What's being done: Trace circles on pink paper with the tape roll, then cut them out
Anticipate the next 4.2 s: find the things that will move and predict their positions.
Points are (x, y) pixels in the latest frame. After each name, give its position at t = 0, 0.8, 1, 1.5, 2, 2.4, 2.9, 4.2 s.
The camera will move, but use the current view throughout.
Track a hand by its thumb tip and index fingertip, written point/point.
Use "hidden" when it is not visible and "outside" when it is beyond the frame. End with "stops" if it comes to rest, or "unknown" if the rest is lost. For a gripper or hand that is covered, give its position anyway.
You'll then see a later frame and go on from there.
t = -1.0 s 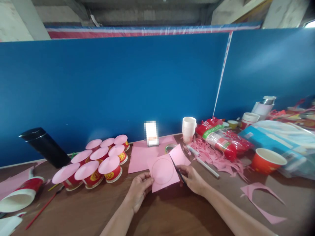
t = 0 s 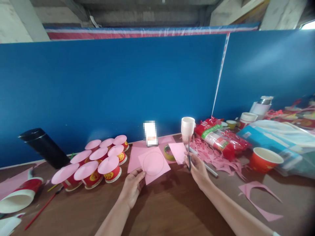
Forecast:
scissors with dark handles: (190, 159) (177, 166) (177, 165) (179, 167) (180, 167) (182, 163) (217, 144) (182, 160)
pink paper square with traced circle: (154, 164) (148, 163) (150, 165) (159, 169) (159, 168) (166, 161) (185, 154) (165, 164)
pink paper square with traced circle: (179, 153) (180, 151) (180, 151) (181, 151) (181, 151) (181, 151) (199, 146) (198, 150)
left hand: (147, 172)/(145, 168) (141, 170)/(138, 165) (143, 170)/(141, 166) (151, 174)/(149, 170) (150, 174)/(148, 169) (153, 174)/(151, 169) (165, 174)/(163, 171) (163, 175)/(162, 172)
right hand: (183, 158)/(184, 153) (175, 172)/(177, 164) (174, 170)/(175, 163) (173, 170)/(176, 162) (174, 170)/(175, 163) (179, 165)/(178, 156) (214, 148)/(217, 143) (177, 161)/(176, 158)

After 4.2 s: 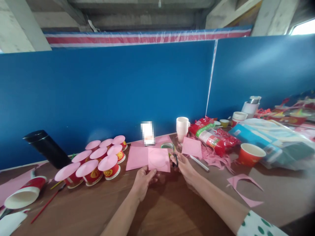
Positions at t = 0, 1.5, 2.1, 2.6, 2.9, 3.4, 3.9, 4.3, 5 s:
scissors with dark handles: (175, 156) (167, 158) (167, 159) (167, 158) (166, 159) (167, 159) (164, 165) (164, 164) (163, 171)
pink paper square with traced circle: (159, 159) (152, 161) (152, 161) (153, 163) (153, 164) (152, 163) (143, 158) stops
left hand: (158, 169)/(157, 167) (151, 168)/(152, 165) (150, 167)/(153, 165) (151, 168)/(153, 165) (152, 168)/(153, 166) (151, 168)/(151, 167) (146, 164)/(145, 163) stops
right hand: (171, 157)/(170, 155) (162, 160)/(164, 156) (163, 160)/(163, 156) (163, 161)/(164, 157) (163, 162)/(163, 157) (163, 160)/(164, 155) (160, 166)/(159, 160) (162, 166)/(165, 162) (159, 170)/(157, 165)

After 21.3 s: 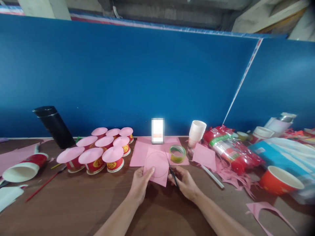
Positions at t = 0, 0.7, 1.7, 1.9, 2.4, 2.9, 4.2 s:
right hand: (168, 178)/(166, 170) (168, 177)/(166, 170) (171, 171)/(170, 167) (170, 171)/(169, 167) (171, 169)/(169, 167) (171, 167)/(170, 166) unknown

